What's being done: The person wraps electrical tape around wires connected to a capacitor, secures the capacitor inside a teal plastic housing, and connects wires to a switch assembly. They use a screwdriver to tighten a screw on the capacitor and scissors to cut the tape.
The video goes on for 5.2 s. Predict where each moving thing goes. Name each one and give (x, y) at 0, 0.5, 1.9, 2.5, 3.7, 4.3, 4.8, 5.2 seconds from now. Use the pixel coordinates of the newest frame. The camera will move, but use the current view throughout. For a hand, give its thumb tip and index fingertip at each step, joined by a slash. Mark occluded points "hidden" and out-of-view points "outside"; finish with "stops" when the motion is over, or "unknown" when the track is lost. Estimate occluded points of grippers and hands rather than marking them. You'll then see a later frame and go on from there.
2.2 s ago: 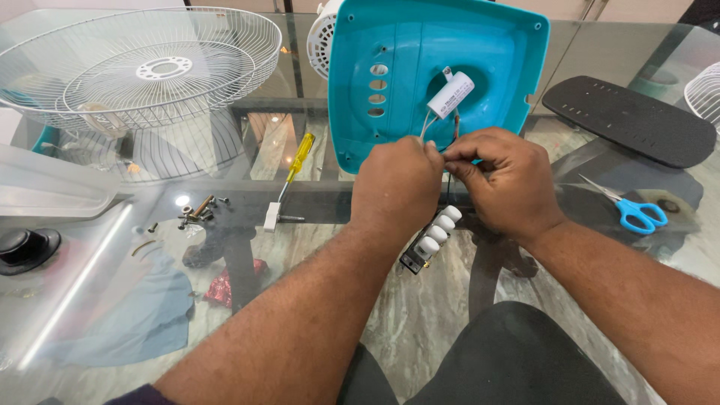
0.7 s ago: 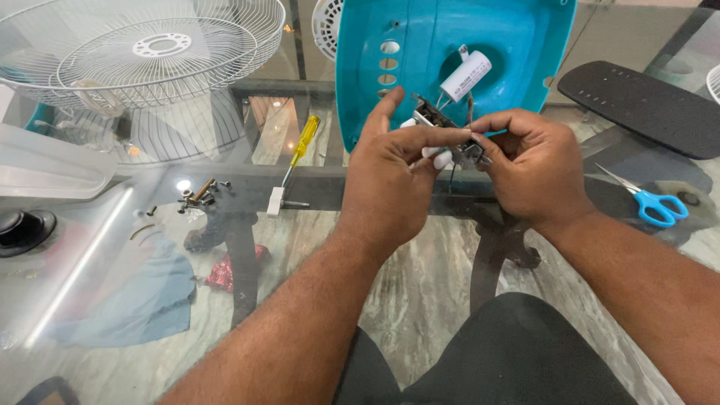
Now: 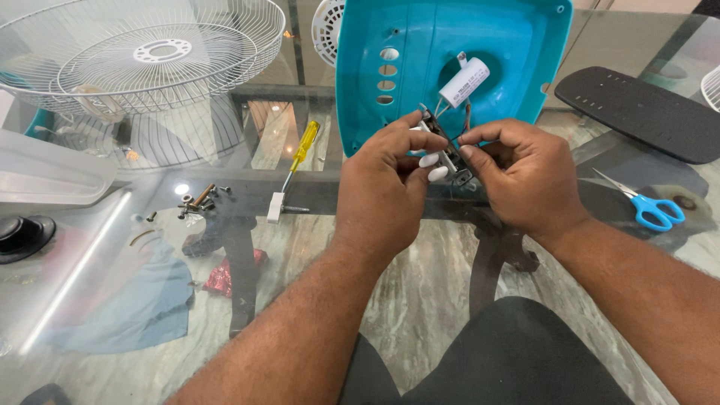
left hand: (429, 170)/(442, 148) (439, 156)/(429, 129) (459, 151)/(412, 140) (464, 156)/(417, 143) (471, 160)/(422, 147) (471, 161)/(419, 144) (470, 163)/(422, 146) (470, 164)/(421, 149)

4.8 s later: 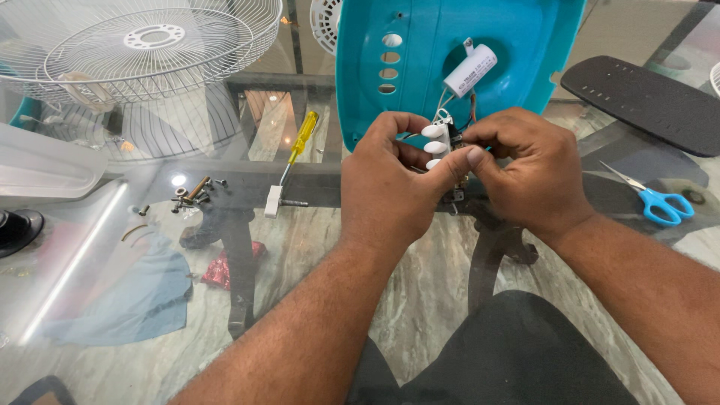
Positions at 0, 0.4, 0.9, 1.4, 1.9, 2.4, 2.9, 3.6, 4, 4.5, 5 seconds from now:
bundle of thin colored wires: (472, 110) (472, 111) (472, 112) (471, 111) (472, 111) (465, 114) (460, 118) (455, 121) (459, 116) stops
left hand: (478, 156)/(427, 137) (477, 157)/(426, 140) (483, 166)/(427, 140) (491, 180)/(437, 139) (464, 161)/(428, 142) (462, 168)/(420, 139) (458, 161)/(430, 143) (458, 164)/(421, 141) (462, 166)/(427, 139) (489, 183)/(430, 140) (493, 189)/(434, 145)
right hand: (466, 149)/(468, 141) (463, 150)/(467, 142) (470, 147)/(469, 138) (464, 156)/(462, 143) (476, 133)/(469, 136) (471, 142)/(475, 144) (472, 130)/(465, 137) (465, 143)/(458, 154) (469, 143)/(463, 156) (463, 156)/(458, 160) (466, 144)/(462, 150)

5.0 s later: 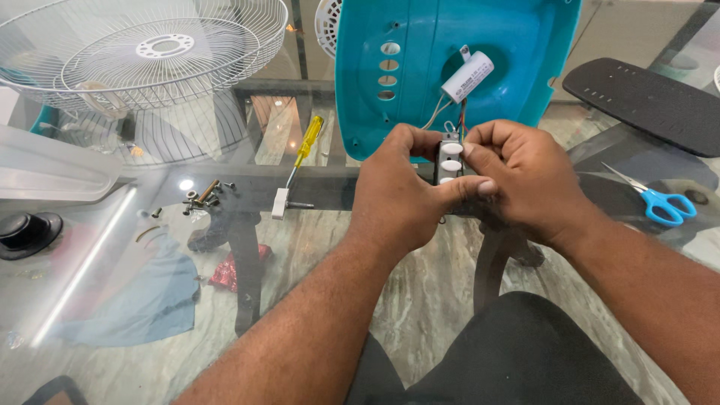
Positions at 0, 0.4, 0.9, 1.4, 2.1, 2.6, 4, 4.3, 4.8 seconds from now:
switch assembly with white push buttons: (450, 166) (445, 164) (441, 163) (448, 171) (439, 159) (427, 161) (435, 174) (452, 197) (452, 197)
left hand: (493, 191)/(435, 149) (486, 176)/(431, 147) (483, 174)/(427, 145) (491, 192)/(437, 153) (451, 146)/(426, 143) (424, 139)/(412, 138) (452, 174)/(447, 144) (451, 159)/(438, 167) (434, 142)/(420, 175)
right hand: (466, 148)/(462, 154) (467, 156)/(460, 162) (463, 163)/(459, 169) (465, 157)/(468, 158) (478, 154)/(477, 137) (465, 167)/(462, 165) (467, 162)/(479, 148) (460, 163)/(463, 150) (454, 161)/(459, 152)

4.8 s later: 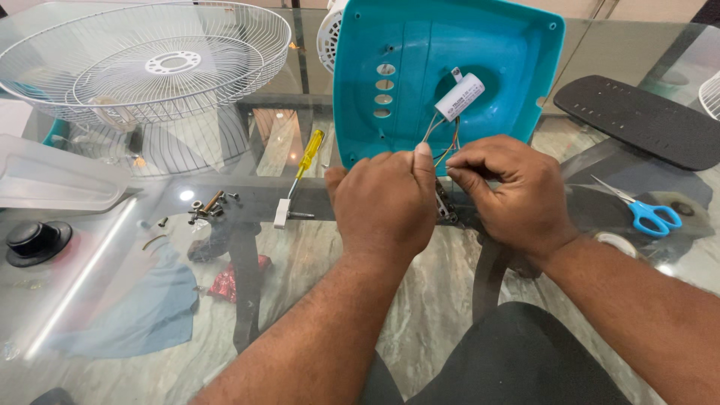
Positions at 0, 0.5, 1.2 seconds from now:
left hand: (429, 154)/(416, 185) (442, 167)/(434, 172) (413, 196)/(399, 164)

